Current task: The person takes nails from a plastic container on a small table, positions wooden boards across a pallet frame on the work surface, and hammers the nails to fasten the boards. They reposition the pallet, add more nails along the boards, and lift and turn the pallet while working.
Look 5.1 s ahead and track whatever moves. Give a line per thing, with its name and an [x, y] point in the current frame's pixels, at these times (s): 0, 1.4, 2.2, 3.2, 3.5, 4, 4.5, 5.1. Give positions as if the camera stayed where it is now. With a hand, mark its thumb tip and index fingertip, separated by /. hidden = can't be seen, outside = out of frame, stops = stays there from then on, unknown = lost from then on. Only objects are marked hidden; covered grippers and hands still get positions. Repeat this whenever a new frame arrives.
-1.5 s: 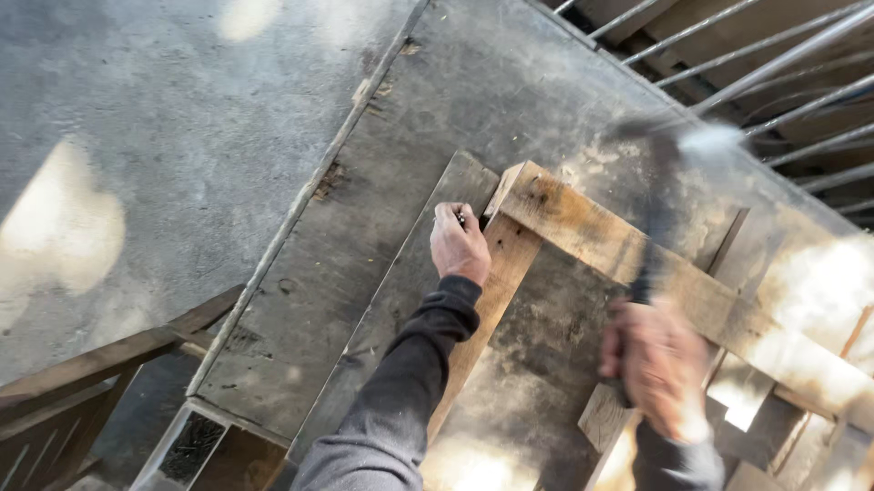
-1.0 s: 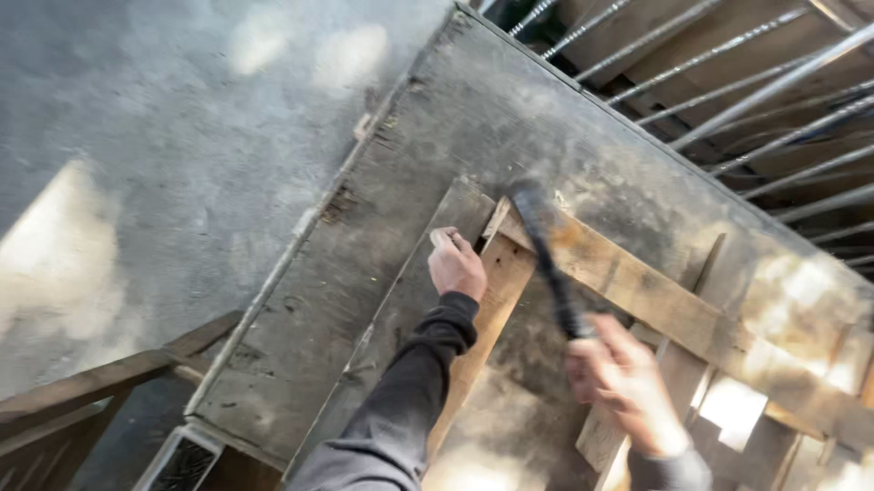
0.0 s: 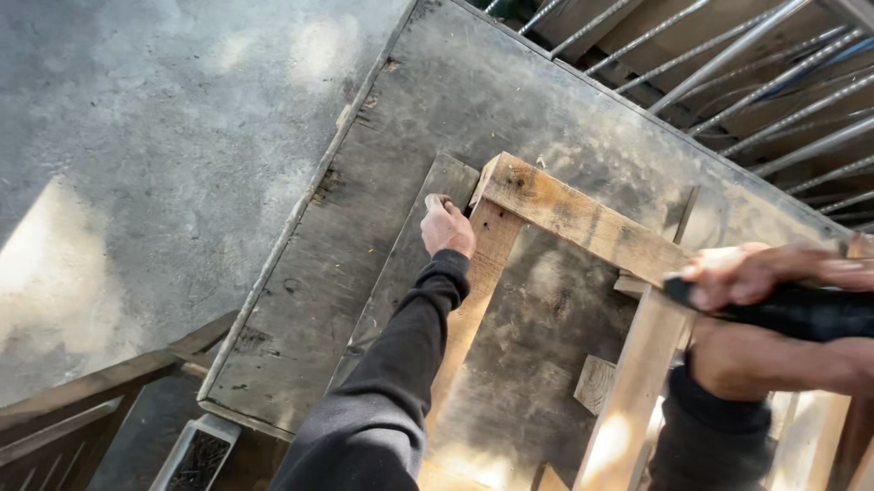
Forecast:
black-handled claw hammer: [806, 311] [625, 462] [634, 370] [632, 423] [701, 407] [697, 389] [718, 372] [743, 364]
handful of nails: [447, 205] hidden hidden [593, 339] [664, 316] [655, 267] [652, 261] [624, 228]
left hand: [449, 200]/[445, 199] [369, 364]/[352, 355] [476, 201]/[474, 184] [597, 307]/[602, 309] [685, 296]/[672, 301] [667, 276]/[668, 269] [667, 273]/[673, 267] [640, 219]/[639, 208]
right hand: [725, 294]/[674, 273] outside [642, 410]/[657, 403] [627, 473]/[623, 460] [688, 445]/[670, 436] [685, 425]/[673, 431] [694, 400]/[681, 400] [736, 405]/[719, 406]

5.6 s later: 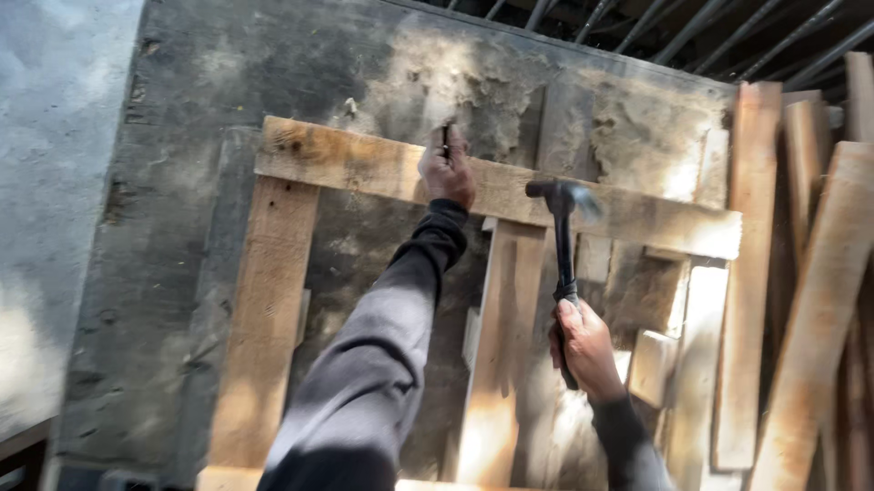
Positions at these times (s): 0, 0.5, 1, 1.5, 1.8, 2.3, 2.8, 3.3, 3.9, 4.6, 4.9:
black-handled claw hammer: [565, 266] [549, 277] outside outside outside outside [685, 436] [707, 341] [715, 343] [722, 322] [770, 323]
handful of nails: [445, 139] [434, 137] [425, 288] [417, 443] [407, 427] [435, 446] [670, 254] [659, 240] [666, 231] [673, 235] [652, 197]
left hand: [456, 123]/[458, 115] [473, 130]/[464, 106] [391, 413]/[397, 408] [429, 444]/[426, 415] [426, 422]/[421, 417] [445, 416]/[442, 420] [691, 268]/[685, 263] [672, 254]/[679, 245] [686, 239]/[687, 235] [687, 241]/[699, 231] [660, 199]/[664, 188]
right hand: [569, 303]/[561, 307] [547, 324]/[543, 340] outside outside outside outside [674, 475]/[668, 479] [701, 375]/[688, 381] [701, 374]/[691, 387] [711, 360]/[697, 364] [758, 391]/[746, 393]

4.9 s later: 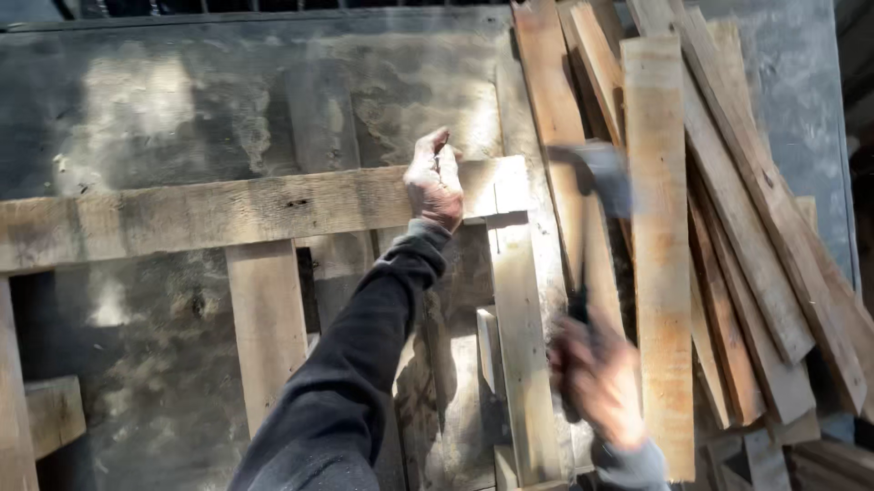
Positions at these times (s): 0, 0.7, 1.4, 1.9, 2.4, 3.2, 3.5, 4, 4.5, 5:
black-handled claw hammer: [583, 259] [566, 259] [549, 259] [558, 272] [673, 264] [609, 266] [641, 269] [703, 277] [434, 282] [376, 308]
handful of nails: [438, 150] [416, 147] [419, 144] [478, 190] [467, 175] [416, 158] [420, 157] [361, 200] [289, 251] [250, 216]
left hand: [446, 150]/[447, 136] [417, 135]/[424, 137] [428, 136]/[431, 138] [504, 190]/[504, 183] [488, 178]/[495, 155] [431, 140]/[436, 144] [434, 140]/[426, 122] [419, 123]/[432, 124] [284, 218]/[286, 222] [278, 217]/[282, 206]
right hand: [580, 341]/[573, 345] outside/[838, 380] [554, 298]/[549, 300] [551, 326]/[544, 339] [645, 352]/[630, 348] [610, 313]/[599, 316] [866, 402]/[815, 381] [631, 335]/[611, 313] [427, 343]/[430, 331] [356, 356]/[367, 352]

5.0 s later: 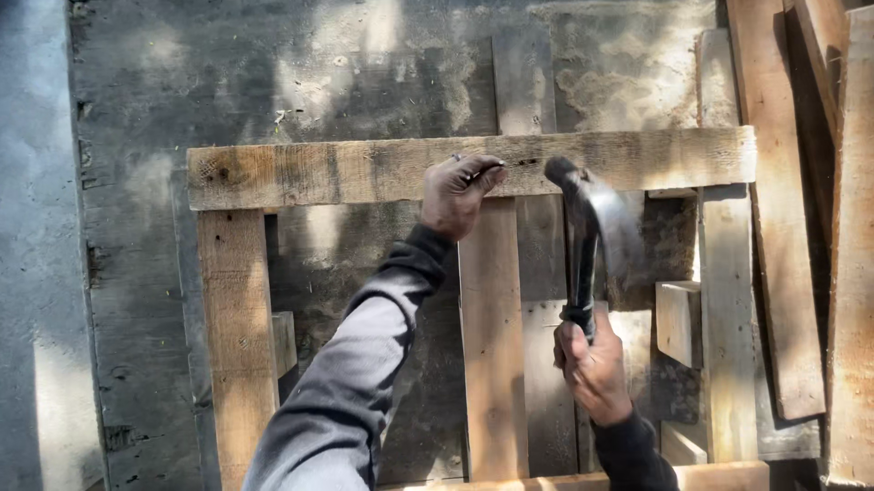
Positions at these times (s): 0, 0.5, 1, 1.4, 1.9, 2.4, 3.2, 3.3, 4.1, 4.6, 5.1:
black-handled claw hammer: [583, 273] [583, 279] [600, 281] outside outside [595, 237] [372, 238] [371, 235] [388, 248] [348, 218] [348, 236]
handful of nails: [470, 173] [475, 165] [397, 114] [405, 117] [400, 112] [386, 132] [225, 264] [225, 260] [224, 171] [226, 163] [177, 168]
left hand: [501, 175]/[500, 165] [512, 183]/[512, 170] [406, 94]/[411, 91] [407, 104]/[408, 104] [402, 95]/[407, 102] [354, 116]/[371, 112] [198, 237]/[210, 228] [197, 236]/[213, 226] [238, 153]/[240, 151] [255, 157]/[251, 148] [212, 154]/[203, 145]
right hand: [567, 318]/[563, 317] [568, 322]/[568, 329] [624, 323]/[618, 312] [818, 369]/[805, 317] [801, 318]/[748, 298] [582, 288]/[585, 290] [375, 284]/[389, 292] [370, 289]/[386, 295] [386, 291]/[396, 305] [351, 278]/[366, 282] [346, 293]/[361, 305]

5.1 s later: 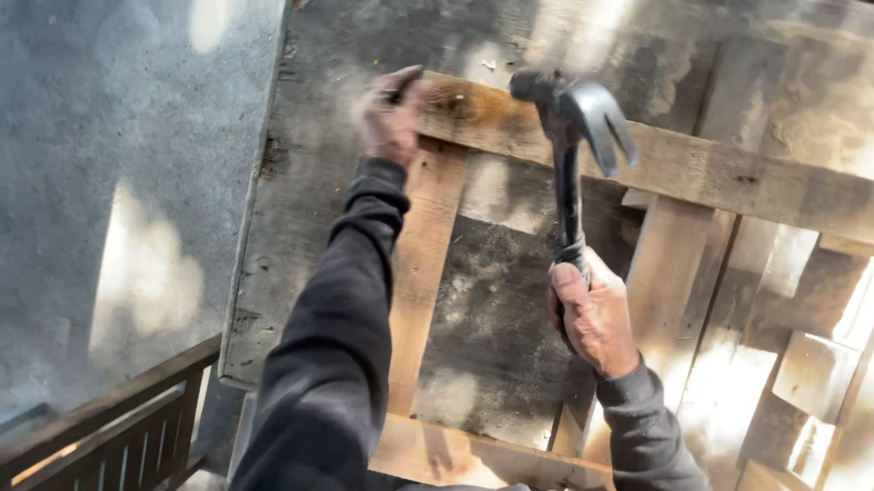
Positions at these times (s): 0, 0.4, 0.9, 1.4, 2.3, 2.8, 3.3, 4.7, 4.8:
black-handled claw hammer: [569, 211] [555, 288] [595, 266] [552, 219] [538, 189] [523, 174] [556, 141] [514, 160] [546, 131]
handful of nails: [392, 95] [378, 120] [363, 149] [444, 101] [424, 106] [385, 140] hidden hidden hidden
left hand: [431, 91]/[422, 80] [422, 108]/[406, 119] [317, 104]/[349, 109] [480, 117]/[481, 109] [461, 110]/[461, 95] [394, 114]/[388, 101] [382, 111]/[377, 119] [393, 116]/[372, 114] [383, 106]/[368, 112]
right hand: [557, 265]/[553, 279] [543, 328]/[534, 328] [577, 312]/[572, 326] [544, 257]/[537, 276] [522, 244]/[522, 252] [527, 228]/[531, 246] [579, 180]/[577, 213] [532, 193]/[538, 219] [544, 193]/[542, 215]

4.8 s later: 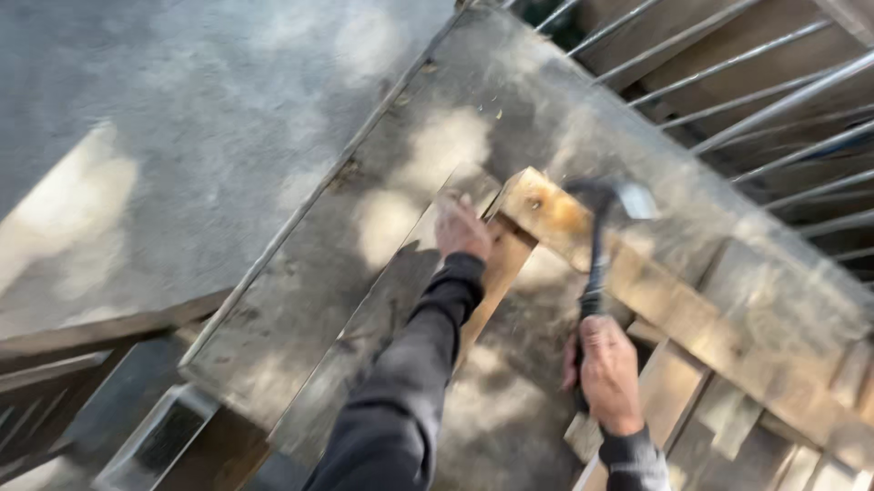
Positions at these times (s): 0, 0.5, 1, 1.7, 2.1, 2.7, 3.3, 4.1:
black-handled claw hammer: [597, 273] [617, 311] [576, 298] [576, 271] [619, 313] [563, 266] [583, 254] outside
handful of nails: hidden [466, 204] [494, 211] [446, 194] [442, 189] [439, 191] [440, 188] [274, 443]
left hand: [464, 192]/[447, 190] [485, 194]/[484, 200] [514, 203]/[510, 196] [450, 182]/[451, 182] [450, 176]/[447, 177] [446, 177]/[439, 179] [441, 172]/[438, 170] [269, 408]/[281, 413]
right hand: [580, 321]/[569, 336] [580, 358]/[576, 348] [565, 348]/[559, 352] [599, 301]/[586, 315] [638, 316]/[611, 315] [580, 299]/[571, 318] [569, 304]/[560, 316] outside

